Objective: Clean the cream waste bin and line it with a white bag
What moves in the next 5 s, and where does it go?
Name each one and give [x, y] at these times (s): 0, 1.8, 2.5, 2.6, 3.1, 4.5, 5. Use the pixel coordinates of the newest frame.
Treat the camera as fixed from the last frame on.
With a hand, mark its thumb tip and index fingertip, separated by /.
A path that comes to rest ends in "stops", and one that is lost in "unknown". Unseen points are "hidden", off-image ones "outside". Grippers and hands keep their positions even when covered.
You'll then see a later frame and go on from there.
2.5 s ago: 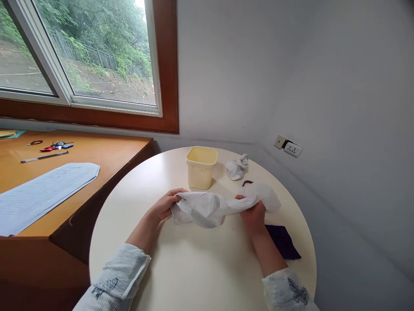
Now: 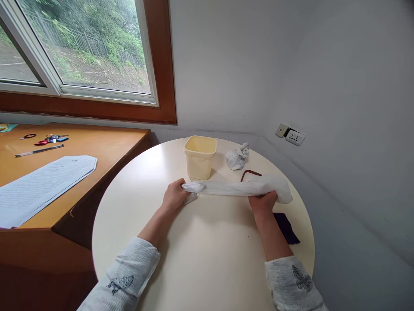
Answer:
white plastic bag: [232, 188] [228, 191] [230, 187] [230, 187] [223, 186] [220, 191] [203, 183]
left hand: [189, 190]/[186, 191] [193, 196]/[198, 194] [187, 194]/[191, 192] [186, 195]/[190, 192] [186, 195]/[189, 195] [194, 194]/[194, 194] [181, 181]/[180, 181]
right hand: [271, 180]/[265, 173] [266, 178]/[260, 174] [268, 182]/[265, 174] [270, 182]/[267, 175] [234, 186]/[242, 172] [230, 192]/[225, 189] [236, 188]/[232, 186]

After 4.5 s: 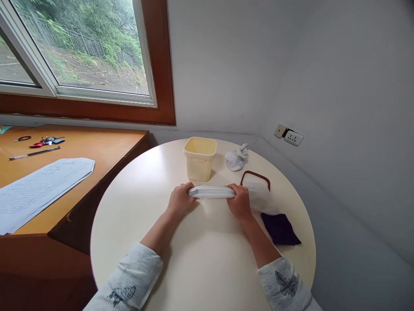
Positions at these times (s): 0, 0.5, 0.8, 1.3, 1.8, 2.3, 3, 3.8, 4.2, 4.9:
white plastic bag: [220, 193] [203, 184] [195, 182] [184, 177] [154, 173] [150, 165] [154, 173] [153, 167] [152, 165] [151, 169]
left hand: [194, 196]/[195, 196] [181, 183]/[180, 183] unknown
right hand: [231, 194]/[225, 190] [237, 190]/[233, 188] [232, 191]/[232, 187] [227, 192]/[229, 186] [227, 190]/[228, 187] [226, 192]/[225, 188] [225, 192]/[223, 189] [222, 194]/[220, 193] stops

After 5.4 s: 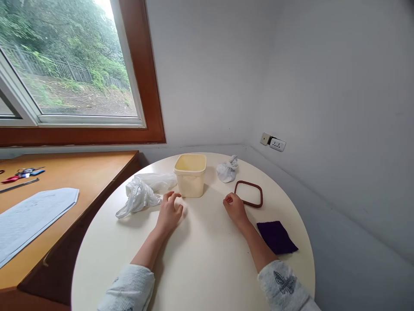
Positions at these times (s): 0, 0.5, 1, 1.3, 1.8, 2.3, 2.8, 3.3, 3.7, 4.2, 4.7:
white plastic bag: [226, 170] [226, 170] [226, 170] [227, 167] [227, 168] [226, 176] [218, 196] [207, 205] [206, 207] [204, 209] [206, 212]
left hand: [178, 205]/[181, 197] [182, 206]/[185, 199] [182, 206]/[187, 200] [182, 207]/[187, 200] [182, 207]/[187, 199] [182, 206]/[185, 199] [190, 204]/[191, 202] [200, 212]/[198, 193] [195, 209]/[199, 201] [194, 203]/[195, 207] [198, 206]/[198, 209]
right hand: [227, 201]/[226, 202] [232, 188]/[233, 179] [220, 180]/[223, 169] [221, 175]/[226, 167] [225, 176]/[230, 169] [225, 185]/[229, 177] [226, 205]/[222, 196] [212, 217]/[203, 213] [210, 218]/[206, 211] [210, 218]/[204, 207] [212, 212]/[210, 212]

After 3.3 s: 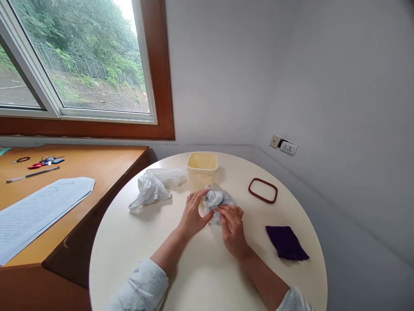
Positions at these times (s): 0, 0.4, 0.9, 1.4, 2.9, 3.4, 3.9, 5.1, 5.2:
white plastic bag: [217, 203] [217, 205] [214, 206] [216, 210] [210, 207] [208, 207] [213, 210] stops
left hand: [210, 209]/[209, 191] [205, 206]/[209, 198] [205, 200]/[206, 204] [209, 203]/[209, 206] [194, 194]/[194, 192] [190, 193]/[194, 186] [209, 211]/[204, 184] [202, 196]/[198, 198] [202, 197]/[202, 197]

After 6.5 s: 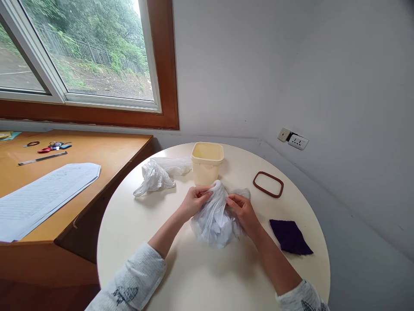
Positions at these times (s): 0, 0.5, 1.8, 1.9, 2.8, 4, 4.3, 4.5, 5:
white plastic bag: [217, 214] [220, 202] [217, 211] [218, 208] [221, 204] [221, 201] [222, 203] [218, 206] [215, 204]
left hand: [214, 192]/[219, 189] [196, 178]/[199, 174] [198, 182]/[197, 186] [194, 180]/[192, 185] unknown
right hand: [227, 199]/[225, 204] [253, 186]/[241, 189] [233, 198]/[230, 202] [241, 193]/[238, 196] [259, 185]/[258, 195] [269, 187]/[266, 183] [269, 188]/[265, 185] [252, 189]/[244, 188] [241, 195]/[233, 197]

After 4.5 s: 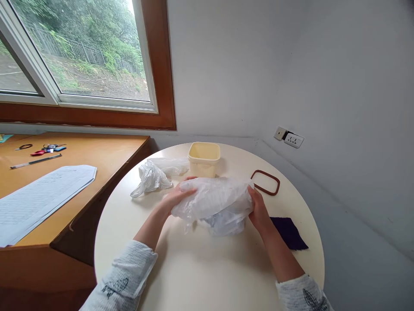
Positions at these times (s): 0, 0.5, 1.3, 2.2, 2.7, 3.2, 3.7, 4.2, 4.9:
white plastic bag: [215, 204] [213, 202] [215, 208] [220, 207] [217, 197] [218, 193] [218, 196] [217, 199] [222, 204]
left hand: [195, 187]/[196, 179] [189, 178]/[188, 185] [192, 184]/[194, 187] unknown
right hand: [248, 186]/[241, 186] [238, 193]/[231, 196] [231, 206]/[229, 207] [244, 228]/[234, 208] [249, 192]/[246, 194] [255, 189]/[253, 196] [250, 186]/[248, 194] [237, 199]/[238, 189] [235, 204]/[231, 200]

